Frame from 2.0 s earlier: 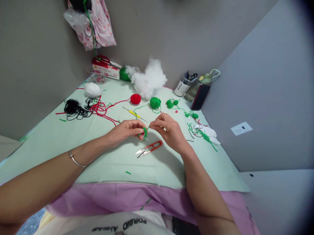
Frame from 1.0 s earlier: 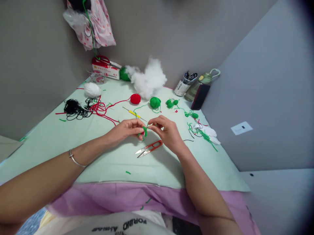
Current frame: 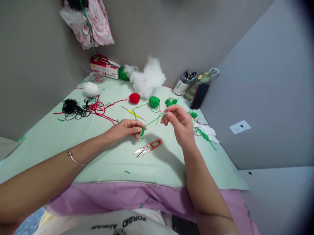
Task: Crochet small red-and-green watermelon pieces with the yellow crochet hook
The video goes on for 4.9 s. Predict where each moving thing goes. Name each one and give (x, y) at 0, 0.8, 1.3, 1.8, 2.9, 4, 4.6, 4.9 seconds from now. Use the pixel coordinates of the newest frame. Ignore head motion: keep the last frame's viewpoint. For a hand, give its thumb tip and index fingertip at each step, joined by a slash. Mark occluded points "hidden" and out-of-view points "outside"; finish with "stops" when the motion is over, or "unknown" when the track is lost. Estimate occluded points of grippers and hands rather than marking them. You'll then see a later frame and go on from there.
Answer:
red-and-green crochet watermelon piece: (142, 132) (141, 131) (142, 130) (142, 134) (138, 123) stops
thin metal sewing needle: (164, 112) (148, 123) (144, 122) hidden (147, 124) (143, 124) (142, 126) hidden
right hand: (168, 111)/(166, 113) (153, 124)/(149, 126) (148, 125)/(143, 122) (152, 120)/(150, 124) (150, 126)/(147, 128) (148, 127)/(144, 128) (144, 128)/(144, 130) (146, 127)/(144, 129)

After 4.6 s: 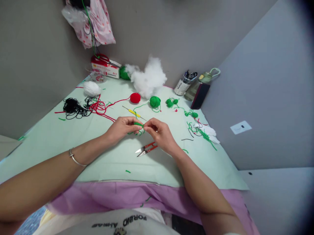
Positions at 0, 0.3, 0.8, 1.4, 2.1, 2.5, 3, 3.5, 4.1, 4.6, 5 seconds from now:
red-and-green crochet watermelon piece: (138, 125) (139, 125) (141, 125) (144, 132) (144, 133) (144, 136) (146, 142) (146, 136) (140, 131) (139, 127) (137, 129)
orange-red thread snips: (148, 148) (148, 148) (148, 148) (148, 148) (148, 148) (148, 148) (148, 148) (148, 148) (148, 148) (149, 149) (160, 137)
thin metal sewing needle: (143, 126) hidden hidden hidden hidden hidden (154, 114) (161, 110) (153, 119) (148, 126) (148, 126)
left hand: (143, 127)/(142, 127) (143, 127)/(142, 126) (145, 129)/(145, 130) (148, 135)/(142, 139) (146, 136)/(143, 138) (147, 140)/(141, 141) (149, 148)/(142, 149) (149, 135)/(147, 142) (145, 128)/(142, 129) (142, 123)/(142, 122) (142, 123)/(142, 120)
right hand: (145, 128)/(145, 130) (147, 127)/(145, 129) (147, 125)/(143, 123) (146, 123)/(147, 125) (143, 127)/(145, 130) (143, 126)/(145, 129) (151, 115)/(154, 120) (161, 108)/(162, 113) (170, 107)/(170, 111) (152, 152)/(149, 148) (155, 132)/(149, 136)

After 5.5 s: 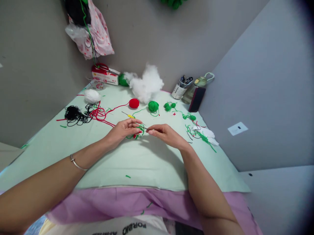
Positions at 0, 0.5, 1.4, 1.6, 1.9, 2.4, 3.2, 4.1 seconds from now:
orange-red thread snips: (152, 132) (149, 132) (158, 124) (172, 125) stops
tangled black yarn: (75, 115) (75, 115) (75, 115) (75, 115) (75, 115) (75, 115) (76, 115) (46, 92)
left hand: (141, 130)/(142, 123) (143, 131)/(142, 125) (143, 130)/(143, 129) (142, 127)/(144, 128) (138, 123)/(140, 122) (138, 121)/(133, 130) (94, 104)/(94, 103) unknown
right hand: (149, 131)/(146, 135) (146, 131)/(146, 136) (157, 125)/(153, 123) (151, 130)/(148, 132) (153, 130)/(150, 131) (147, 130)/(145, 134) (154, 127)/(150, 130) (152, 126)/(151, 128)

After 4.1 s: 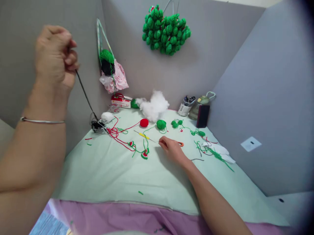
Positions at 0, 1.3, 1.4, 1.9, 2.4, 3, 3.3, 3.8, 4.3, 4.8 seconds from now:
thin metal sewing needle: (158, 144) (153, 142) (153, 142) hidden hidden hidden hidden (169, 164) (160, 162) (160, 162)
tangled black yarn: (97, 125) (97, 87) (79, 74) (97, 84) (88, 48) (71, 39) (102, 78) (111, 113) (119, 120) (115, 116)
loose red yarn strand: (115, 133) (117, 130) (115, 129) (112, 140) stops
left hand: (81, 42)/(76, 42) (83, 81)/(82, 78) (85, 79)/(83, 74) (106, 88)/(110, 85) (105, 69)/(113, 60) (79, 37)/(76, 35) (103, 83)/(99, 81) (110, 112)/(106, 113) (119, 116)/(117, 119) (115, 118)/(112, 119)
right hand: (161, 144)/(161, 146) (155, 142)/(156, 144) (155, 142)/(156, 144) (159, 138)/(160, 139) (134, 122)/(139, 125) (146, 133)/(149, 135) (192, 132)/(192, 135) (174, 162)/(172, 164) (140, 134)/(141, 137) (155, 110)/(155, 112)

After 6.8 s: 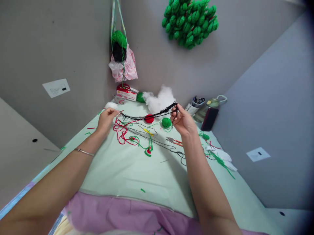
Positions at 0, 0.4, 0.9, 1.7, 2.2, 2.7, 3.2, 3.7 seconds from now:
tangled black yarn: (156, 115) (153, 121) (142, 124) (145, 125) (148, 132) (145, 127) (144, 125) (143, 125)
left hand: (119, 112)/(117, 113) (137, 120)/(136, 117) (133, 118)/(131, 120) (130, 115)/(128, 116) (143, 126)/(143, 117) (142, 125)/(140, 127) (136, 118)/(134, 121) (134, 116)/(133, 119)
right hand: (176, 103)/(177, 107) (158, 113)/(157, 115) (158, 113)/(161, 118) (164, 108)/(165, 112) (156, 112)/(157, 116) (155, 113)/(156, 117) (160, 112)/(164, 119) (162, 110)/(161, 117)

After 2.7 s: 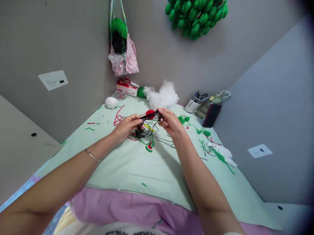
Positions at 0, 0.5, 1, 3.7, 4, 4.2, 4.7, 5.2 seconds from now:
tangled black yarn: (146, 123) (145, 120) (144, 120) (130, 119) (130, 119) (131, 119) (137, 119) (137, 117)
left hand: (144, 120)/(141, 122) (137, 113)/(135, 116) (135, 111)/(134, 114) (116, 100)/(130, 104) (117, 100)/(130, 104) (118, 98)/(130, 104) (119, 99)/(127, 102) (122, 102)/(125, 97)
right hand: (157, 108)/(158, 112) (162, 107)/(166, 114) (164, 105)/(163, 112) unknown

